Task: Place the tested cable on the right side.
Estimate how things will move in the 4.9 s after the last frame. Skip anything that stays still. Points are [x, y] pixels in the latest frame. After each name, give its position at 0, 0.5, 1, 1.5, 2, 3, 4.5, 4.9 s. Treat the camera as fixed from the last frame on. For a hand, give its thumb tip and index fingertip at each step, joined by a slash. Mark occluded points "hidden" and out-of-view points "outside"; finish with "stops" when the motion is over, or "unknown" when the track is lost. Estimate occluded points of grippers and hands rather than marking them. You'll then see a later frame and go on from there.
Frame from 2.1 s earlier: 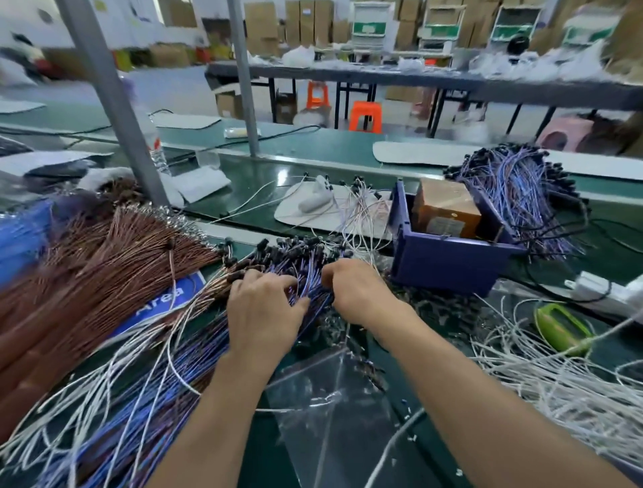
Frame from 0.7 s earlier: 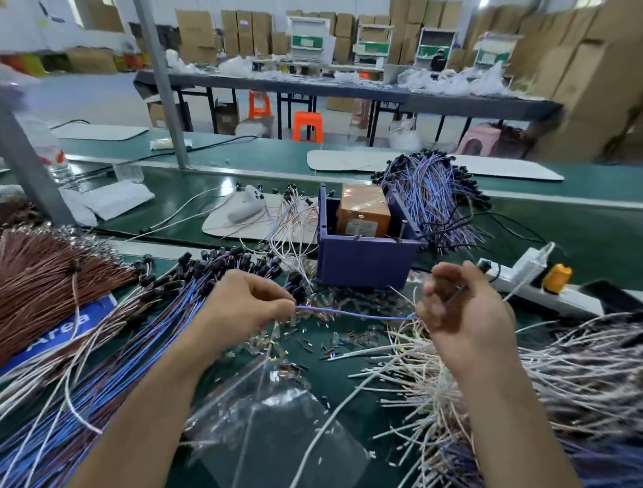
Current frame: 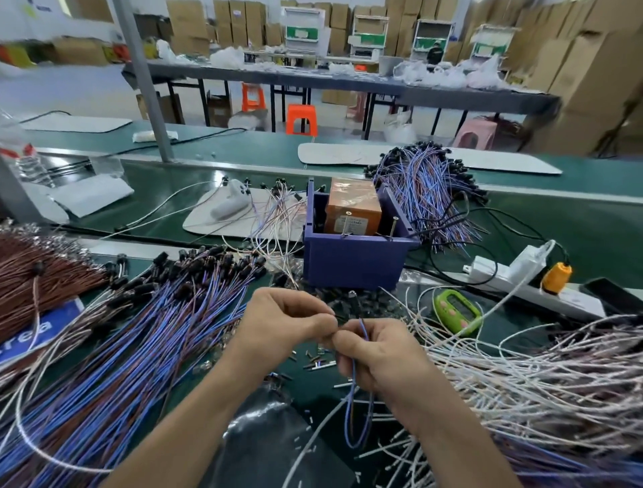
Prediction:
blue and brown cable with black lamp end: [356, 446] [365, 437] [367, 430] [367, 380] [368, 333] [365, 337] [515, 460] outside
left hand: [338, 329]/[333, 319] [318, 306]/[318, 303] [348, 319]/[348, 310] [314, 272]/[324, 272] [326, 250]/[339, 266] [340, 248]/[353, 250] [470, 349]/[454, 372] outside/[559, 479]
right hand: [329, 337]/[326, 351] [340, 333]/[339, 345] [345, 324]/[346, 340] [401, 293]/[393, 287] [402, 267]/[387, 279] [403, 266]/[392, 276] [641, 356]/[601, 376] outside

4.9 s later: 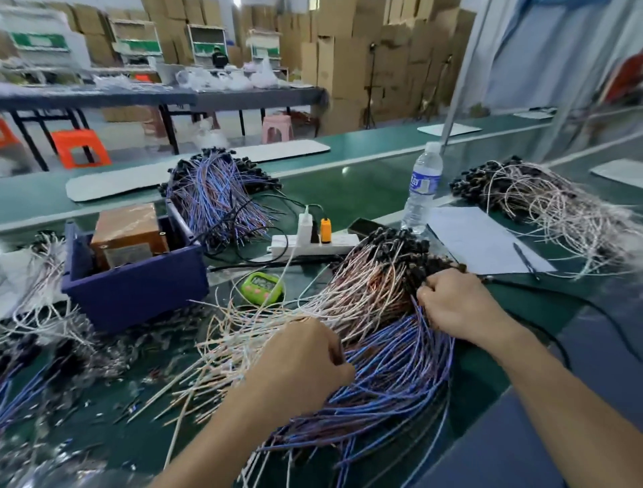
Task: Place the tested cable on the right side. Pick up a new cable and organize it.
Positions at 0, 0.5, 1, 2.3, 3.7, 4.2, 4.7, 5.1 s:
blue and brown cable with black lamp end: [407, 374] [411, 388] hidden hidden hidden hidden hidden hidden
blue and brown cable with black lamp end: hidden hidden hidden [5, 405] [289, 363] [273, 368] [191, 401] [180, 376]
left hand: [352, 363]/[336, 369] [361, 380]/[355, 370] [191, 326]/[194, 308] outside [270, 323]/[274, 315] [195, 308]/[207, 311] [146, 328]/[151, 322] [71, 304]/[96, 312]
right hand: [423, 290]/[435, 311] [424, 286]/[437, 301] [225, 323]/[226, 328] [39, 340]/[25, 354] [278, 327]/[281, 341] [269, 322]/[271, 335] [147, 340]/[147, 346] [179, 278]/[178, 280]

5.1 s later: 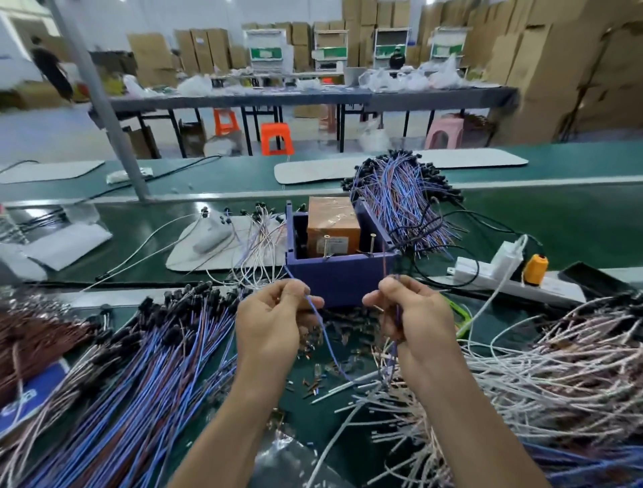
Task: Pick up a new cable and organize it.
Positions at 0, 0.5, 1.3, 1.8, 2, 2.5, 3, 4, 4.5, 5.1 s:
blue and brown cable with black lamp end: [367, 384] [365, 356] [364, 355] [367, 351] [365, 351] [371, 355] [516, 394] outside outside hidden
bundle of blue and brown cables: [598, 465] [598, 465] [598, 465] [598, 465] [598, 465] [598, 465] [598, 465] [598, 465] outside outside
left hand: [296, 280]/[312, 294] [314, 277]/[330, 283] [324, 274]/[330, 296] [327, 272]/[335, 293] [326, 272]/[334, 294] [359, 280]/[363, 276] [391, 270]/[404, 282] outside outside outside
right hand: [379, 283]/[381, 286] [387, 275]/[390, 288] [385, 279]/[390, 293] [385, 283]/[390, 295] [376, 285]/[380, 292] [355, 291]/[367, 301] [588, 253]/[557, 261] outside outside outside

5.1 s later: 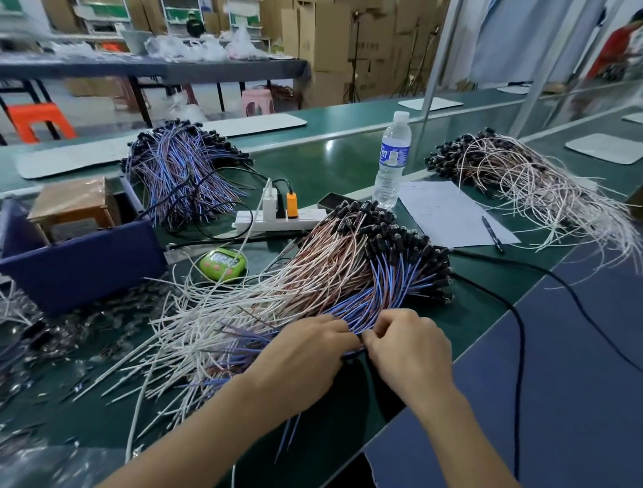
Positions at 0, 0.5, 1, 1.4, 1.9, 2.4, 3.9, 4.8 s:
blue and brown cable with black lamp end: hidden hidden hidden hidden outside outside outside [45, 485]
bundle of blue and brown cables: [367, 312] [354, 315] [289, 333] stops
left hand: [339, 361]/[358, 353] [321, 360]/[323, 335] [134, 323]/[122, 361] outside outside outside outside outside
right hand: [364, 328]/[382, 343] [342, 334]/[335, 326] [150, 348]/[140, 349] [8, 377]/outside outside outside [17, 380]/[29, 377] outside/[5, 392]

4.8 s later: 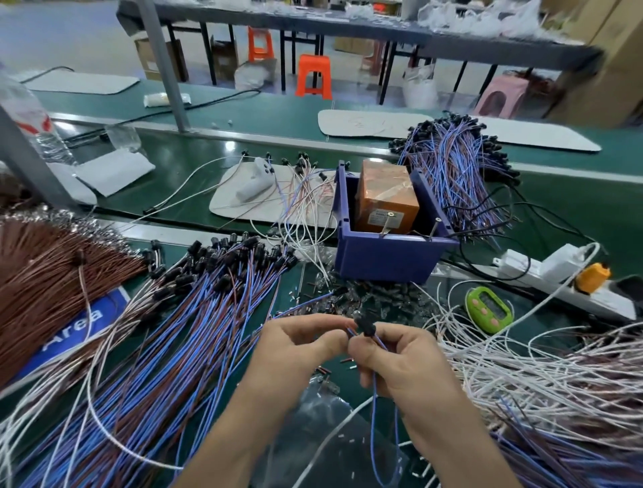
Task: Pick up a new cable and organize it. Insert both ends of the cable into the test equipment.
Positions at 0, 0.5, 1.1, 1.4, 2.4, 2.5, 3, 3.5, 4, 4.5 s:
blue and brown cable with black lamp end: [384, 483] outside outside outside [382, 376] [390, 368] [412, 343] [417, 351] [412, 349] [414, 346]
left hand: [356, 341]/[357, 323] [361, 338]/[365, 343] [350, 331]/[357, 344] [351, 334]/[354, 328] [346, 276]/[367, 268] [358, 280]/[378, 262] [363, 253]/[371, 262] [380, 248]/[393, 246] [384, 248]/[395, 246] [384, 252]/[397, 249]
right hand: [344, 343]/[350, 360] [359, 359]/[355, 370] [355, 357]/[347, 368] [350, 352]/[348, 361] [431, 282]/[426, 288] [437, 276]/[435, 281] [465, 261]/[458, 266] [455, 270]/[455, 276] [448, 271]/[454, 276] [445, 263]/[450, 274]

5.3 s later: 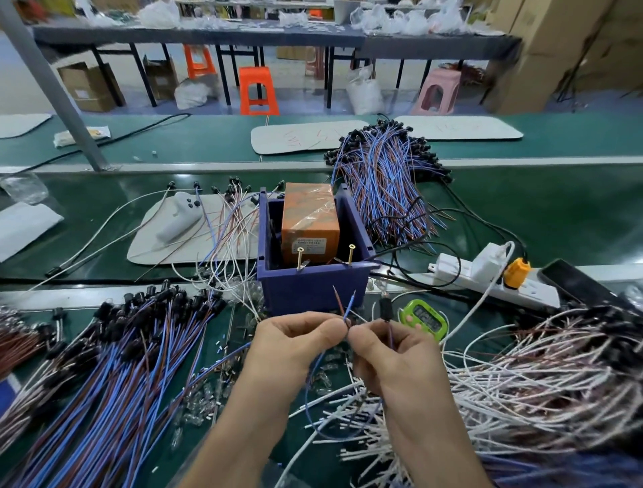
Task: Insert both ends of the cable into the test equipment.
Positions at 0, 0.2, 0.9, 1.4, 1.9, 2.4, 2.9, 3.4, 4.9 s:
blue and brown cable with black lamp end: [337, 438] [355, 483] outside hidden hidden hidden hidden hidden hidden
blue and brown cable with black lamp end: [221, 360] [221, 360] [221, 360] [221, 360] [221, 360] [202, 378] [182, 396] [199, 394] [330, 481]
left hand: [349, 326]/[351, 323] [386, 348]/[376, 346] [495, 447]/[488, 456] [502, 407]/[439, 438] [348, 375]/[349, 404] [153, 391]/[167, 371] [170, 401]/[161, 378] [203, 414]/[203, 397] [311, 414]/[302, 400]
right hand: [346, 329]/[348, 342] [366, 349]/[368, 364] outside outside [419, 403]/[424, 438] [209, 387]/[198, 388] [227, 369]/[205, 377] [248, 340]/[236, 347] [312, 391]/[324, 416]

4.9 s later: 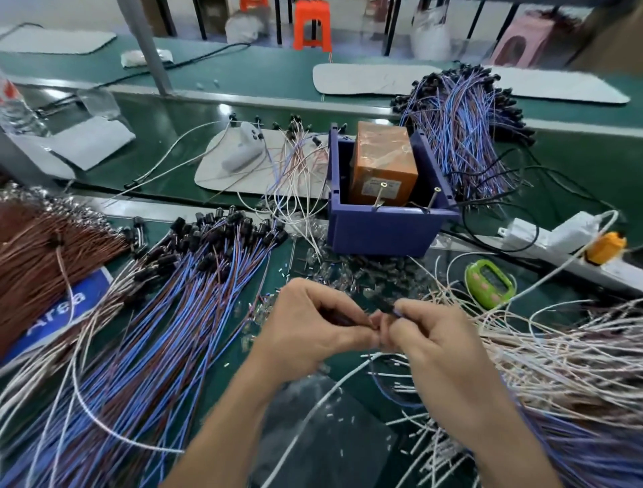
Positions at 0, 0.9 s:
blue and brown cable with black lamp end: [397, 400] [451, 436]
left hand: [381, 341]/[374, 327] [314, 300]/[323, 280]
right hand: [387, 320]/[392, 345] [395, 338]/[409, 356]

